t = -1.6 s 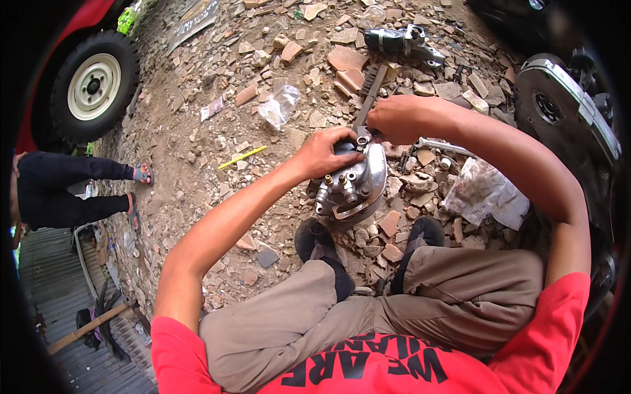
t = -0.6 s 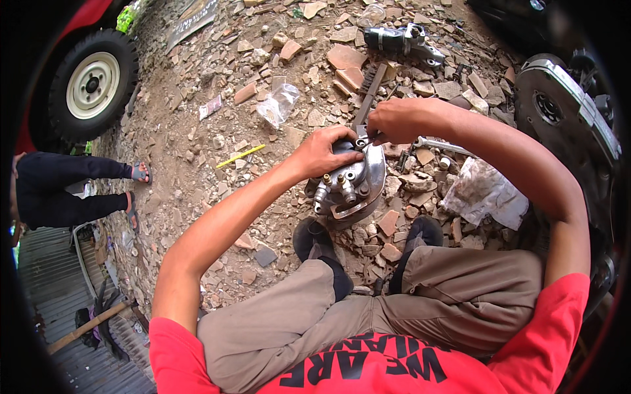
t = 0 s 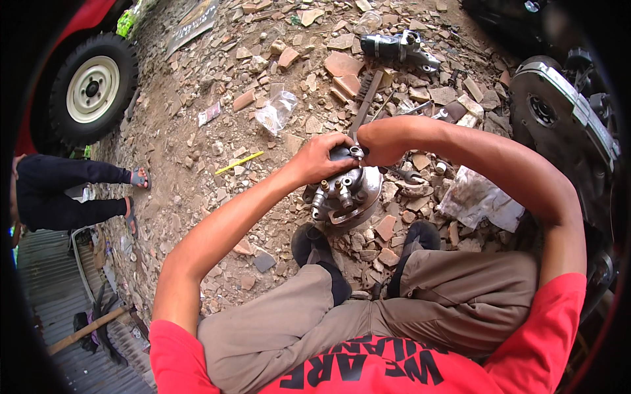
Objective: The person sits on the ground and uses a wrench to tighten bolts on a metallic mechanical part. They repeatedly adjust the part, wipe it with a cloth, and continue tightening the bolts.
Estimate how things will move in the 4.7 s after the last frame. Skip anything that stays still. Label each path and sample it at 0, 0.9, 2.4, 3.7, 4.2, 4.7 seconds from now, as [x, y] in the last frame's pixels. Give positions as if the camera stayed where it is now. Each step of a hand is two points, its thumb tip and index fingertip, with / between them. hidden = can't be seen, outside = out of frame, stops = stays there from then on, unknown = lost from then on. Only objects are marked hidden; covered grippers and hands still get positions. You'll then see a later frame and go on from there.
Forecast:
dark open-ended wrench: [365, 152] [366, 148] [369, 147] [370, 152] [371, 138] [375, 137]
right hand: [366, 165]/[376, 157] [367, 158]/[383, 153] [371, 148]/[374, 146] [370, 161]/[377, 161] [374, 145]/[372, 143] [377, 143]/[375, 138]

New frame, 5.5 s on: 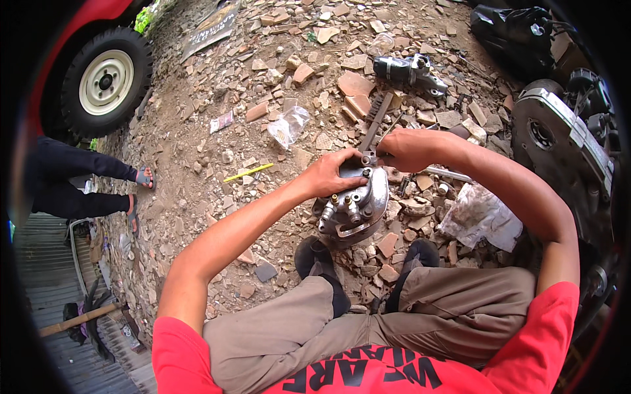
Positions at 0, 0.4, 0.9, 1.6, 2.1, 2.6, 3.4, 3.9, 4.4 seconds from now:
dark open-ended wrench: [380, 158] [380, 163] [377, 157] [383, 185] [379, 165] [378, 159] [370, 171] [380, 193] [404, 167]
right hand: [381, 163]/[389, 161] [378, 168]/[379, 163] [382, 160]/[380, 154] [374, 187]/[387, 183] [382, 168]/[379, 166] [383, 170]/[393, 167] [391, 184]/[395, 190] [380, 196]/[389, 195] [403, 177]/[408, 169]

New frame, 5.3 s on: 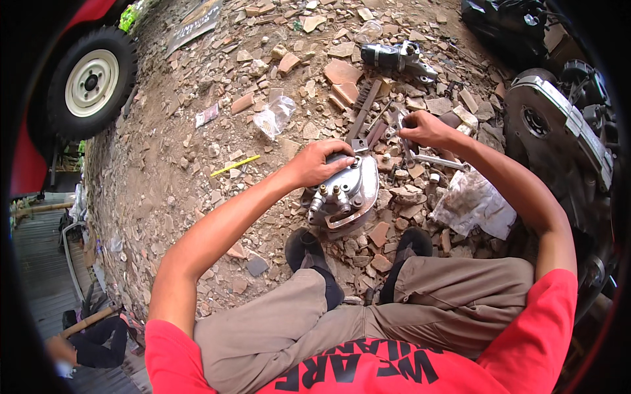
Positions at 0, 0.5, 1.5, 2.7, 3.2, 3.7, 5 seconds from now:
dark open-ended wrench: [406, 149] [382, 153] [428, 174] hidden [389, 204] hidden hidden
small silver combination wrench: [401, 121] [365, 133] [381, 168] [375, 148] [365, 178] [375, 156] [372, 152]
right hand: [399, 133]/[409, 138] [359, 130]/[362, 132] [399, 164]/[416, 179] [386, 144]/[380, 139] [370, 191]/[384, 202] [390, 154]/[393, 157] [379, 145]/[383, 143]

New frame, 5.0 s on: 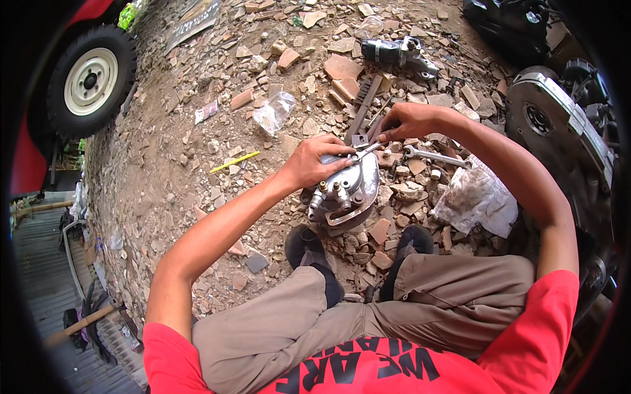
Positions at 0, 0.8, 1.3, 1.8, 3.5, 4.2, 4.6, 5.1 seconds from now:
small silver combination wrench: [372, 149] [374, 145] [370, 163] [380, 151] [370, 139] [364, 162] [375, 163] [375, 152]
left hand: [351, 165]/[353, 152] [350, 167]/[348, 152] [346, 159]/[340, 146] [353, 163]/[345, 146] [343, 157]/[345, 146] [338, 154]/[343, 144] [345, 155]/[347, 146] [344, 155]/[346, 146]
right hand: [380, 141]/[383, 140] [378, 147]/[368, 141] [374, 165]/[373, 164] [382, 156]/[371, 151] [368, 144]/[366, 143] [364, 173]/[382, 175] [381, 169]/[371, 163] [383, 154]/[367, 152]

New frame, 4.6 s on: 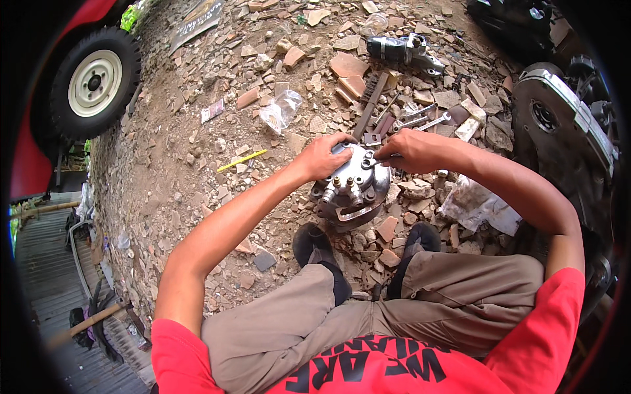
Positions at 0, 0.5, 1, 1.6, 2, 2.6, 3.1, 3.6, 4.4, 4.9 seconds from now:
small silver combination wrench: [382, 160] [382, 149] [378, 155] [377, 146] [379, 146] [378, 144] [384, 142] [376, 146] stops
right hand: [387, 166]/[378, 160] [389, 151]/[374, 149] [378, 164]/[393, 162] [382, 153]/[380, 146] [374, 154]/[368, 147] [373, 154]/[375, 147] [383, 146]/[376, 139] [382, 149]/[372, 148] [383, 150]/[378, 149] [378, 150]/[386, 147]

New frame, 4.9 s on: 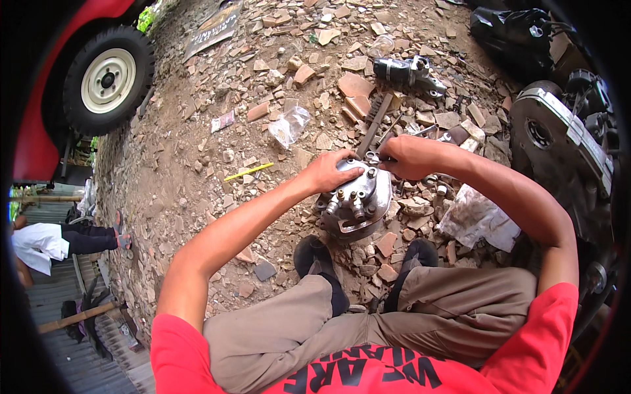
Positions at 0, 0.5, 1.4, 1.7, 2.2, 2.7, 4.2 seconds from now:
small silver combination wrench: [382, 161] [383, 163] [385, 169] [381, 163] [378, 167] [377, 162] [387, 174]
right hand: [381, 167]/[389, 165] [390, 166]/[379, 168] [386, 175]/[381, 172] [390, 169]/[371, 164] [382, 171]/[375, 165] [376, 169]/[372, 165] [392, 180]/[401, 182]

